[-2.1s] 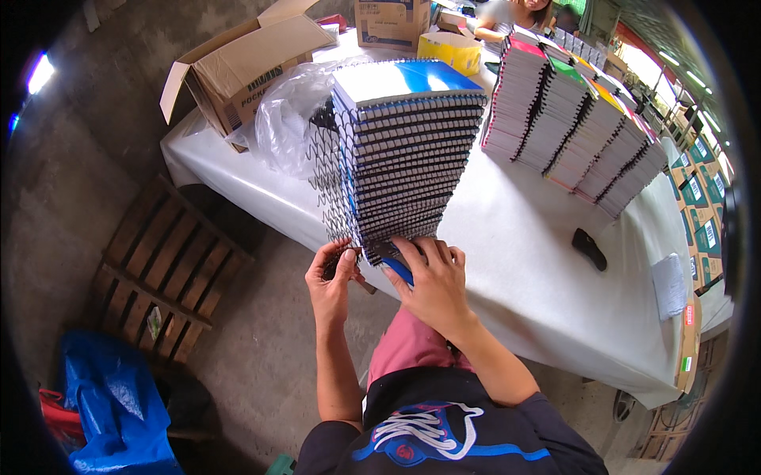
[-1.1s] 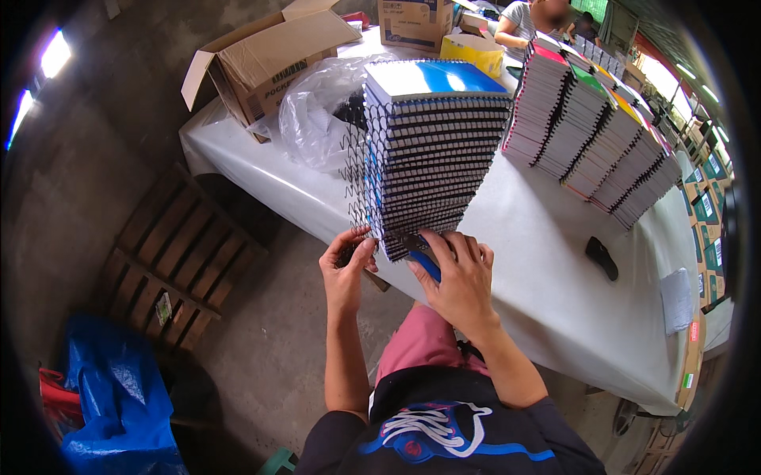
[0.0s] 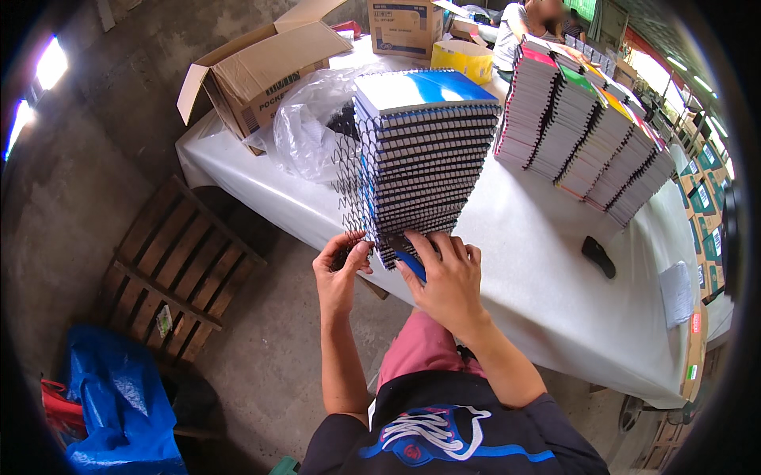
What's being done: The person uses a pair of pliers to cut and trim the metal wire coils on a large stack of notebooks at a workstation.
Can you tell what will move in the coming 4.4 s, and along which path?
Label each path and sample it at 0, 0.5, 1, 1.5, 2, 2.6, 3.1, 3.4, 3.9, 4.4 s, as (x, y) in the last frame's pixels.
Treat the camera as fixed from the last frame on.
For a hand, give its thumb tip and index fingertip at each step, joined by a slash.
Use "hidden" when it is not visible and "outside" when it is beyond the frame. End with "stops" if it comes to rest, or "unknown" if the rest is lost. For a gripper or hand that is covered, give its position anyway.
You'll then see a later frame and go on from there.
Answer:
blue-handled pliers: (408, 261) (403, 261) (408, 258) (413, 257) (404, 258) (412, 253) (405, 253) (404, 251) (518, 284) (523, 302)
bunch of black wire offcuts: (340, 256) (339, 256) (335, 253) (337, 253) (336, 252) (332, 250) (331, 254) (329, 251) (335, 124) (351, 115)
left hand: (362, 243)/(361, 232) (361, 242)/(359, 232) (361, 240)/(355, 227) (360, 239)/(357, 231) (360, 239)/(349, 216) (357, 236)/(356, 222) (356, 239)/(355, 225) (351, 237)/(352, 226) (348, 121)/(347, 118) (356, 115)/(339, 107)
right hand: (403, 268)/(412, 236) (399, 268)/(405, 240) (403, 266)/(411, 232) (405, 265)/(415, 231) (400, 265)/(407, 235) (408, 260)/(414, 227) (400, 260)/(409, 231) (403, 259)/(406, 230) (504, 294)/(516, 270) (512, 306)/(527, 287)

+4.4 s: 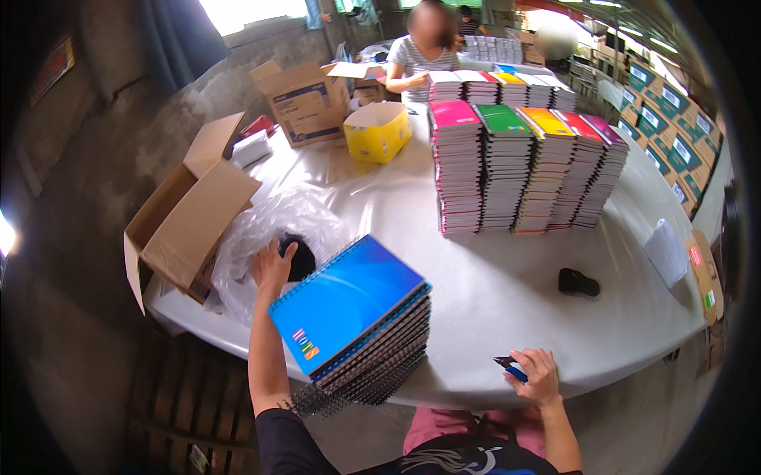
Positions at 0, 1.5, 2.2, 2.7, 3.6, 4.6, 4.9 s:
blue-handled pliers: (514, 368) (417, 410) (385, 404) (388, 405) (386, 403) (385, 398) (385, 392)
left hand: (291, 247)/(272, 241) (334, 390)/(324, 376) (324, 392)/(320, 380) (326, 393)/(322, 381) (334, 398)/(326, 387) (321, 388)/(329, 374) (322, 385)/(332, 376)
right hand: (505, 375)/(513, 354) (418, 414)/(408, 388) (390, 407)/(381, 383) (386, 408)/(383, 384) (385, 405)/(383, 381) (384, 400)/(381, 377) (380, 400)/(378, 378)

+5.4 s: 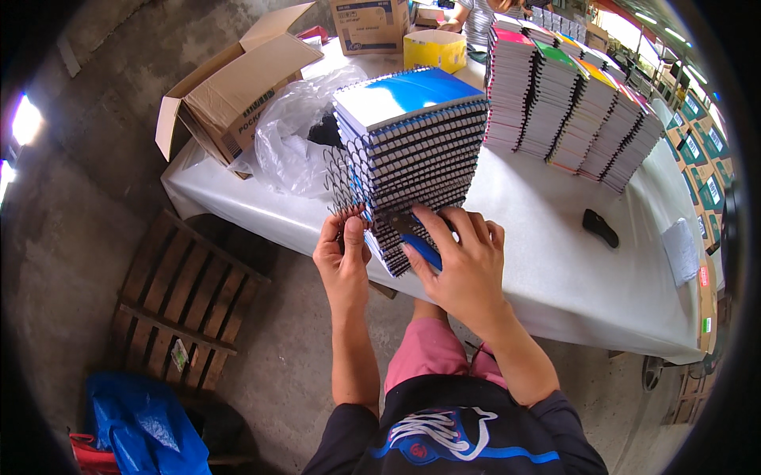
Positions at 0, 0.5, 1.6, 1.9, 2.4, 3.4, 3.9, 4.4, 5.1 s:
blue-handled pliers: (417, 243) (417, 241) (422, 232) (408, 230) (444, 241) (503, 294) (507, 289) (512, 287) (506, 282)
bunch of black wire offcuts: (341, 234) (343, 236) (346, 217) (355, 221) (303, 206) (294, 152) hidden hidden hidden
left hand: (352, 217)/(359, 210) (353, 220)/(358, 212) (350, 217)/(352, 193) (349, 214)/(356, 196) (290, 196)/(297, 179) (296, 168)/(293, 170) (316, 146)/(324, 137) (290, 147)/(297, 129) (330, 201)/(319, 196)
right hand: (412, 252)/(422, 212) (418, 254)/(419, 216) (419, 243)/(423, 199) (414, 241)/(413, 197) (437, 250)/(431, 214) (497, 302)/(496, 275) (502, 301)/(501, 277) (507, 299)/(508, 276) (498, 294)/(500, 271)

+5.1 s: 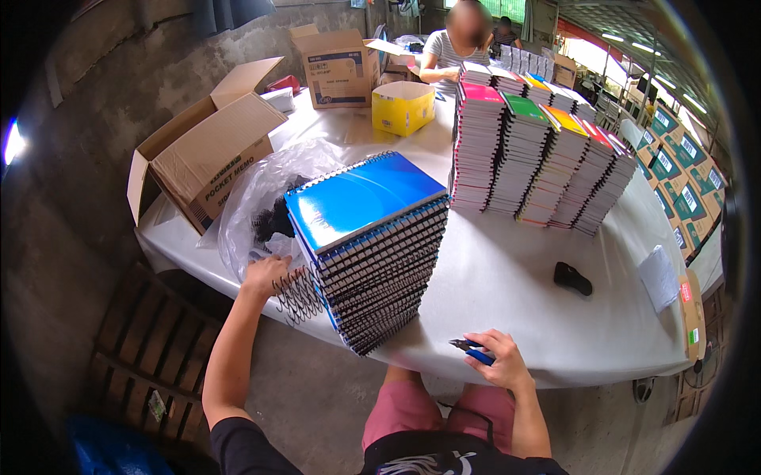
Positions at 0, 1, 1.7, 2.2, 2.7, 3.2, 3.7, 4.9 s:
blue-handled pliers: (474, 349) (455, 367) (383, 322) (374, 318) (379, 314) (373, 320) (379, 317) (374, 309)
bunch of black wire offcuts: hidden (298, 275) (302, 292) (304, 286) (301, 289) (298, 290) stops
left hand: (297, 273)/(286, 266) (299, 283)/(305, 260) (302, 296)/(298, 282) (305, 295)/(297, 281) (304, 300)/(295, 280) (302, 300)/(295, 282) (281, 305)/(279, 276) (293, 281)/(302, 263)
right hand: (467, 361)/(468, 339) (452, 376)/(448, 345) (383, 331)/(383, 293) (368, 326)/(372, 295) (380, 325)/(384, 286) (372, 328)/(378, 292) (381, 329)/(380, 291) (380, 323)/(381, 286)

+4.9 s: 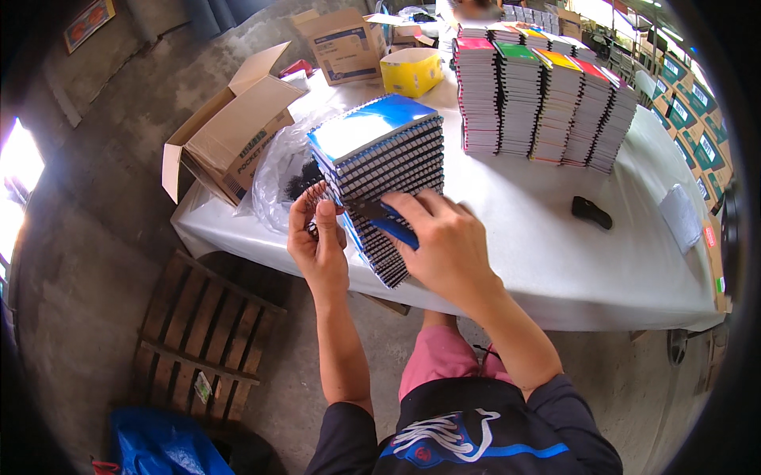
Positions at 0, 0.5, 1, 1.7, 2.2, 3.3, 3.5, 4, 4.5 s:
blue-handled pliers: (391, 222) (381, 214) (400, 209) (385, 206) (393, 207) (419, 205) (471, 197) (443, 302) (424, 262)
bunch of black wire offcuts: (319, 208) (315, 216) (315, 228) (305, 212) (310, 210) (274, 197) (299, 171) hidden hidden
left hand: (319, 200)/(326, 189) (322, 203)/(326, 191) (301, 215)/(313, 211) (314, 181)/(322, 184) (320, 182)/(325, 182) (258, 193)/(271, 183) (296, 160)/(302, 161) (315, 238)/(321, 225) (275, 265)/(268, 210)
right hand: (398, 237)/(394, 199) (389, 225)/(385, 183) (399, 221)/(397, 179) (391, 217)/(387, 172) (402, 220)/(391, 177) (412, 217)/(403, 170) (457, 209)/(459, 168) (445, 317)/(434, 290) (422, 279)/(407, 248)

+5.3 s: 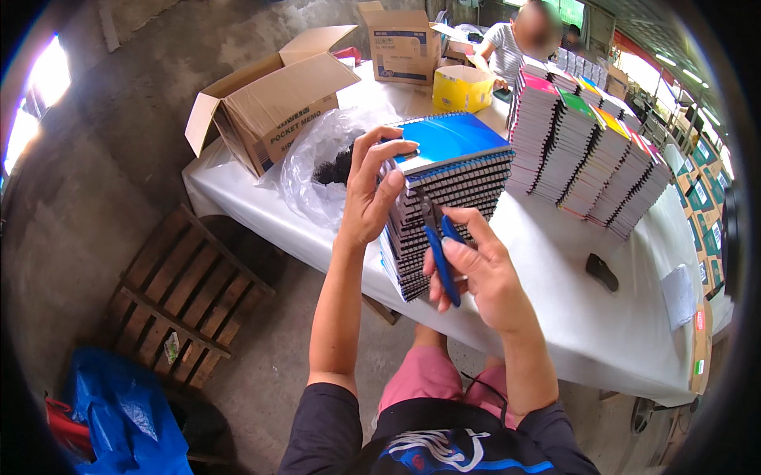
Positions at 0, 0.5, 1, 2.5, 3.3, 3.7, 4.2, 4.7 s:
blue-handled pliers: (440, 243) (444, 237) (446, 250) (434, 248) (434, 258) (437, 262) (428, 261) (433, 271)
right hand: (452, 243)/(438, 217) (436, 251)/(446, 205) (435, 265)/(449, 220) (428, 260)/(438, 222) (422, 269)/(428, 238) (427, 273)/(441, 236) (422, 270)/(434, 236) (425, 277)/(439, 245)

